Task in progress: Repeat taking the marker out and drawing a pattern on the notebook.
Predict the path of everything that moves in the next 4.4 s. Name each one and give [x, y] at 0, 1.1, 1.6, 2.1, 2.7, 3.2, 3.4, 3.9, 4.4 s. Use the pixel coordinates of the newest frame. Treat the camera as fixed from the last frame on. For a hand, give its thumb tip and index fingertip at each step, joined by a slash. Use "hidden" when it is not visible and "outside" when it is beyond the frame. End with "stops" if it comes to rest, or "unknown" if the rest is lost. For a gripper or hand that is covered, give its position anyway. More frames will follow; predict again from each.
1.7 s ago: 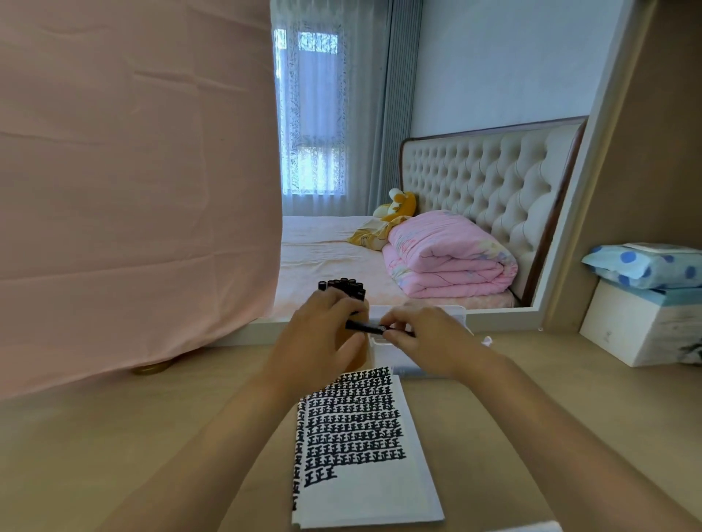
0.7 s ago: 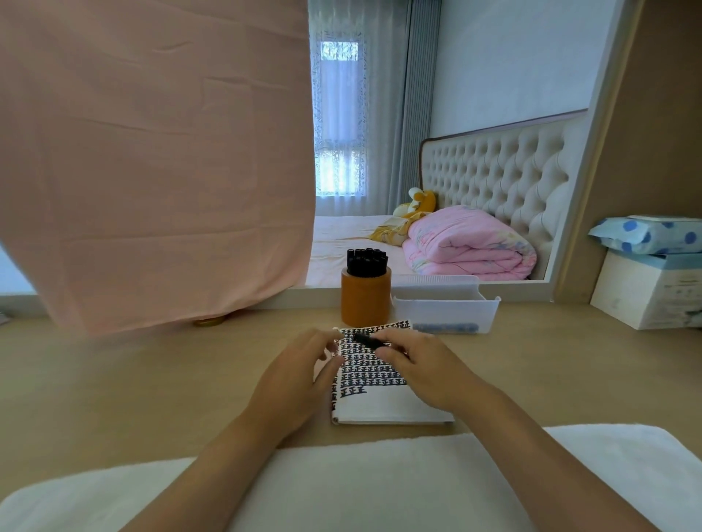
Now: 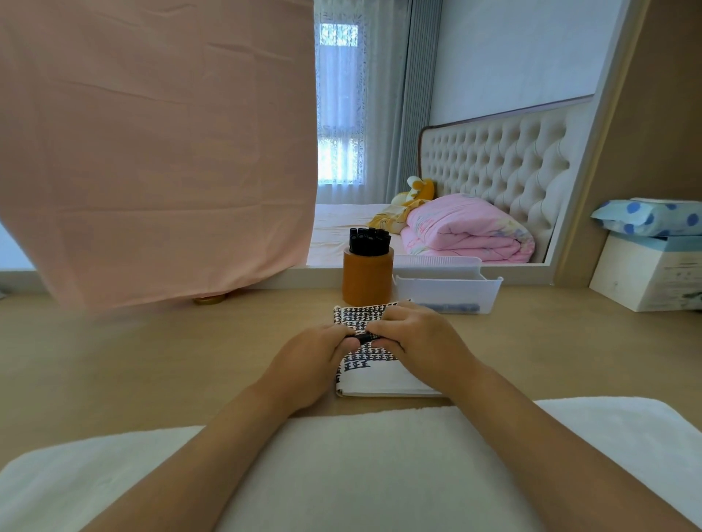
black marker: [373, 337] [419, 322] [413, 340] [410, 345] [411, 345] [410, 347] [413, 343] [412, 319] [388, 323]
black marker cap: [355, 338] [317, 350] hidden hidden hidden hidden hidden [323, 352] [316, 330]
left hand: [356, 334]/[354, 347] [339, 340]/[344, 325] [364, 393]/[370, 374] [364, 393]/[370, 374] [364, 392]/[370, 373] [365, 391]/[371, 374] [365, 391]/[371, 373] [315, 338]/[328, 321] [312, 335]/[319, 325]
right hand: [374, 337]/[366, 329] [385, 325]/[382, 317] [376, 348]/[386, 351] [371, 357]/[381, 359] [375, 356]/[385, 357] [372, 359]/[382, 359] [379, 357]/[388, 357] [394, 321]/[376, 304] [389, 331]/[386, 316]

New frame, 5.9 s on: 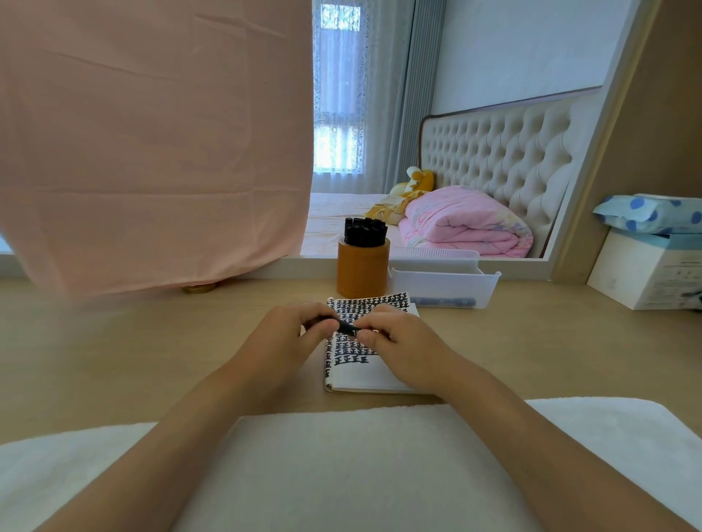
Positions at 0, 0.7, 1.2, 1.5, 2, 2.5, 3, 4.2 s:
black marker: [353, 330] [409, 211] [381, 222] [379, 224] hidden hidden hidden hidden
black marker: [443, 302] [443, 302] [443, 302] [443, 302] [443, 302] [429, 278] [415, 255] [361, 333]
black marker cap: [338, 325] [423, 190] [382, 207] [378, 211] hidden hidden hidden hidden
black marker cap: hidden hidden hidden hidden hidden hidden [405, 253] [338, 332]
left hand: [336, 322]/[347, 324] [372, 229]/[349, 203] [372, 229]/[361, 199] [387, 215]/[390, 196] [382, 234]/[377, 206] [382, 234]/[377, 205] [383, 238]/[378, 208] [349, 337]/[352, 324]
right hand: [358, 330]/[349, 338] [405, 208]/[406, 202] [375, 228]/[376, 230] [378, 237]/[377, 240] [418, 286]/[415, 286] [415, 278]/[416, 283] [409, 258]/[405, 253] [365, 329]/[363, 336]

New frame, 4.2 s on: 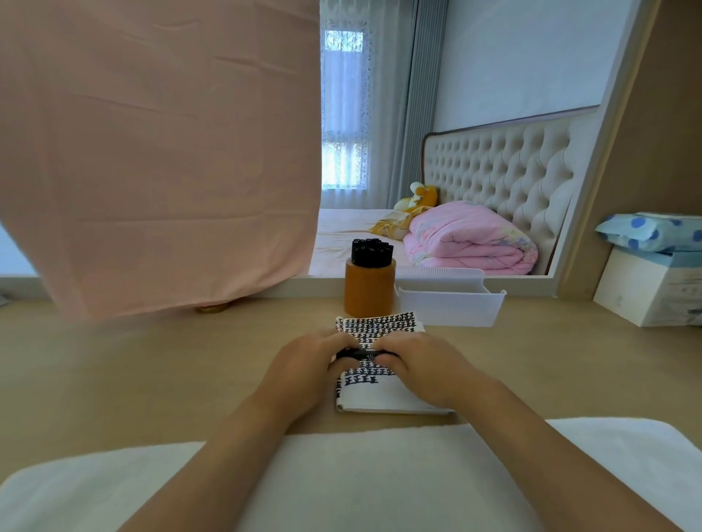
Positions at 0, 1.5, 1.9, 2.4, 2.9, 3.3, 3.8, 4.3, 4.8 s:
black marker: [371, 354] [420, 341] [425, 356] [419, 363] [421, 362] [421, 364] [428, 346] [410, 350] [395, 346]
black marker cap: [348, 353] hidden hidden hidden hidden hidden hidden [324, 364] [337, 347]
left hand: [359, 358]/[362, 346] [363, 378]/[367, 370] [375, 409]/[379, 389] [376, 409]/[380, 389] [376, 409]/[380, 391] [376, 408]/[379, 389] [369, 378]/[374, 372] [326, 359]/[332, 352] [341, 351]/[347, 341]
right hand: [374, 351]/[372, 357] [400, 336]/[386, 328] [388, 364]/[398, 366] [384, 373]/[396, 373] [385, 373]/[396, 373] [381, 375]/[393, 376] [391, 345]/[395, 347] [413, 331]/[389, 317] [393, 352]/[385, 336]

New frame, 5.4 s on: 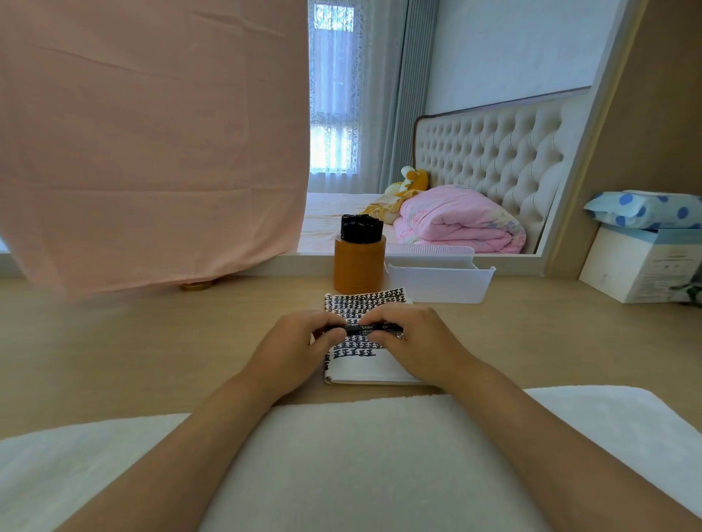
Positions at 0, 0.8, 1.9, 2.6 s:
black marker: [371, 328] [384, 295] [380, 219] hidden
black marker cap: [341, 329] [364, 286] [383, 206] hidden
left hand: [345, 330]/[354, 326] [356, 284]/[355, 257] [375, 229]/[363, 204] [364, 220]/[357, 206]
right hand: [369, 334]/[358, 321] [385, 293]/[376, 289] [376, 225]/[377, 216] [368, 235]/[369, 207]

